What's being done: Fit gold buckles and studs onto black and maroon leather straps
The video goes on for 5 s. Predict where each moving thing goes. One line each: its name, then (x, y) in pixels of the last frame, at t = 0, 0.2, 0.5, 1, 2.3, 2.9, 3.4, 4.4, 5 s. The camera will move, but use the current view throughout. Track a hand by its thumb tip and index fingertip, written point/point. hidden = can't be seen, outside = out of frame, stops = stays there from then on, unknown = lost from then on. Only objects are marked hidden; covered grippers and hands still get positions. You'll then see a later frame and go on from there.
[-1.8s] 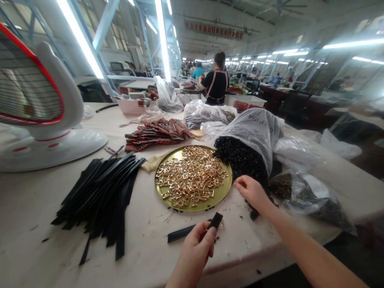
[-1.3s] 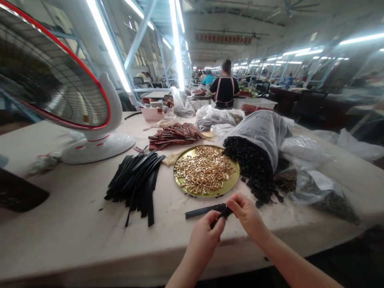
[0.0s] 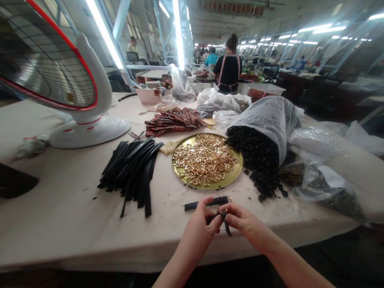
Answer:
black leather strap with gold buckle: (220, 217) (222, 224) (224, 230) (225, 235) (221, 227) (228, 243) (226, 239) (207, 213) (204, 212)
black leather strap: hidden hidden hidden hidden hidden hidden hidden (145, 192) (214, 253)
small black keeper loop: (223, 214) (226, 221) (228, 224) (228, 232) hidden hidden hidden hidden hidden
left hand: (222, 215)/(215, 202) (224, 222)/(220, 221) (228, 238)/(227, 225) (225, 241)/(226, 239) (222, 236)/(219, 235) (229, 252)/(224, 251) (227, 248)/(227, 244) (151, 179)/(148, 178) (208, 259)/(204, 271)
right hand: (225, 216)/(222, 214) (228, 224)/(233, 223) (230, 221)/(239, 219) (230, 228)/(231, 226) (224, 228)/(223, 226) (233, 241)/(228, 240) (232, 243)/(228, 241) (221, 214)/(219, 198) (238, 205)/(226, 207)

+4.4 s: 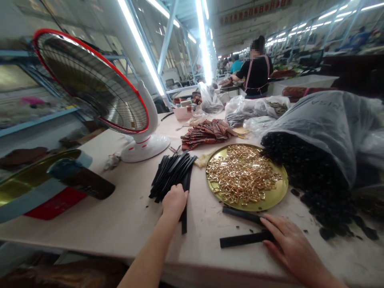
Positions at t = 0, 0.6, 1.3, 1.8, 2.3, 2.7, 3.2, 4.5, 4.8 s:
black leather strap: (185, 204) outside outside outside (291, 287) outside outside (273, 275) outside
left hand: (189, 191)/(187, 190) outside outside outside/(302, 287) (285, 285)/outside outside outside (273, 247)/(284, 249) (295, 275)/(296, 269)
right hand: (266, 242)/(261, 221) (295, 243)/(276, 239) (279, 247)/(279, 250) (289, 227)/(279, 228) (317, 244)/(305, 237) (308, 248)/(299, 244) (296, 255)/(285, 246) (293, 190)/(296, 192) (298, 214)/(305, 219)

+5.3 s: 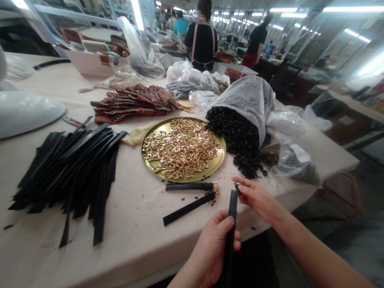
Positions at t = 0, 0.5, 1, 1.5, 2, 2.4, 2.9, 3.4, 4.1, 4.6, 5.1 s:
black leather strap: (230, 233) (225, 218) (218, 221) (214, 227) (205, 208) (202, 213) (187, 202) (187, 208) (196, 217) (202, 220) (216, 222)
gold buckle: hidden hidden hidden hidden hidden hidden hidden (201, 189) (211, 209) (216, 226) (220, 206)
small black keeper loop: (238, 189) (236, 194) (239, 202) (230, 215) (210, 203) (206, 211) hidden hidden hidden hidden hidden
left hand: (234, 218)/(235, 216) (226, 216)/(227, 220) (222, 223)/(223, 228) (215, 226)/(217, 233) (211, 210)/(210, 218) (204, 214)/(206, 222) (187, 202)/(191, 209) (201, 199)/(196, 199) (211, 215)/(209, 216) (214, 221)/(214, 221) (219, 221)/(224, 223)
right hand: (239, 188)/(234, 180) (238, 192)/(231, 188) (241, 201)/(234, 195) (232, 217)/(226, 207) (211, 203)/(211, 203) (207, 207)/(211, 209) (200, 169)/(202, 168) (204, 184)/(206, 188) (224, 220)/(222, 224) (218, 226)/(214, 221) (226, 210)/(222, 201)

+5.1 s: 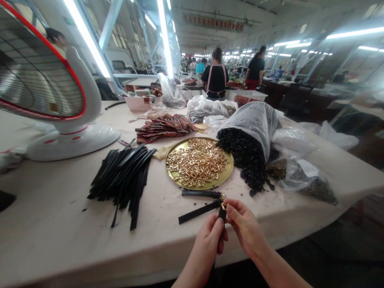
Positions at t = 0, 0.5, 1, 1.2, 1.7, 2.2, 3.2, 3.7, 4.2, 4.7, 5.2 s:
black leather strap: (220, 219) (220, 223) (219, 216) (218, 216) (217, 222) (208, 219) (221, 226) (218, 223) (220, 228) (223, 226) (220, 223)
gold buckle: (223, 206) (226, 213) (223, 207) (222, 208) (219, 214) (219, 220) (223, 214) (220, 221) (222, 222) (223, 223) (221, 226)
left hand: (222, 218)/(227, 223) (222, 221)/(226, 225) (219, 217)/(224, 225) (218, 217)/(222, 225) (218, 223)/(221, 234) (218, 218)/(216, 221) (222, 229)/(224, 237) (222, 222)/(225, 228) (222, 232)/(224, 236) (224, 226)/(225, 237) (220, 223)/(224, 234)
right hand: (228, 208)/(226, 203) (226, 218)/(226, 214) (229, 207)/(225, 213) (227, 209)/(222, 210) (224, 216)/(220, 216) (222, 216)/(220, 223) (227, 216)/(227, 215) (222, 220)/(221, 219) (226, 218)/(227, 222) (227, 218)/(228, 227) (226, 216)/(226, 226)

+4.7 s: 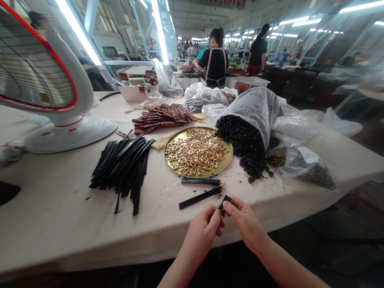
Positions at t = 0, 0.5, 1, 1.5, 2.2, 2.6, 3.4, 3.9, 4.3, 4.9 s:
black leather strap: (221, 210) (218, 208) (220, 206) (222, 209) (218, 205) (216, 213) (219, 203) (221, 201) (217, 202) (218, 209)
small black keeper loop: hidden hidden hidden hidden hidden hidden hidden (248, 178) (229, 194) (224, 199)
left hand: (221, 210)/(222, 221) (218, 208)/(222, 217) (223, 209)/(223, 217) (224, 213)/(224, 221) (220, 208)/(222, 217) (221, 211)/(220, 221) (220, 204)/(221, 205) (223, 201)/(223, 206) (219, 203)/(220, 206) (219, 211)/(221, 214)
right hand: (225, 203)/(226, 211) (223, 201)/(224, 211) (223, 203)/(224, 208) (225, 207)/(225, 211) (223, 206)/(225, 211) (226, 218)/(222, 213) (225, 203)/(223, 204) (246, 180)/(244, 180) (231, 191)/(228, 195) (226, 199)/(224, 197)

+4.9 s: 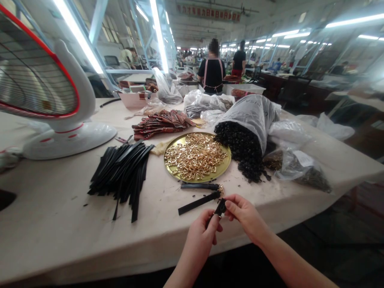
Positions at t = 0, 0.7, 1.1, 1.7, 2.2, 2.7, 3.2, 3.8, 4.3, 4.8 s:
black leather strap: (218, 213) (214, 205) (215, 207) (218, 215) (219, 230) (216, 220) (218, 222) (218, 226) (217, 222) (209, 199)
gold buckle: (217, 215) (214, 205) (215, 208) (214, 213) (226, 222) (230, 212) (231, 215) (233, 219) (228, 216) hidden
small black keeper loop: (223, 203) (224, 192) (221, 200) (222, 214) hidden hidden hidden hidden hidden hidden
left hand: (219, 215)/(220, 219) (216, 205)/(218, 206) (217, 209)/(220, 213) (219, 214)/(212, 214) (222, 229)/(217, 229) (220, 225)/(215, 223) (218, 226)/(217, 224) (217, 233)/(216, 231) (220, 233)/(222, 227) (207, 200)/(208, 202)
right hand: (225, 203)/(223, 201) (226, 192)/(225, 195) (221, 202)/(222, 199) (227, 209)/(222, 214) (224, 229)/(230, 227) (221, 214)/(222, 208) (222, 219)/(221, 220) (223, 222)/(219, 220) (224, 223)/(220, 218) (208, 205)/(202, 194)

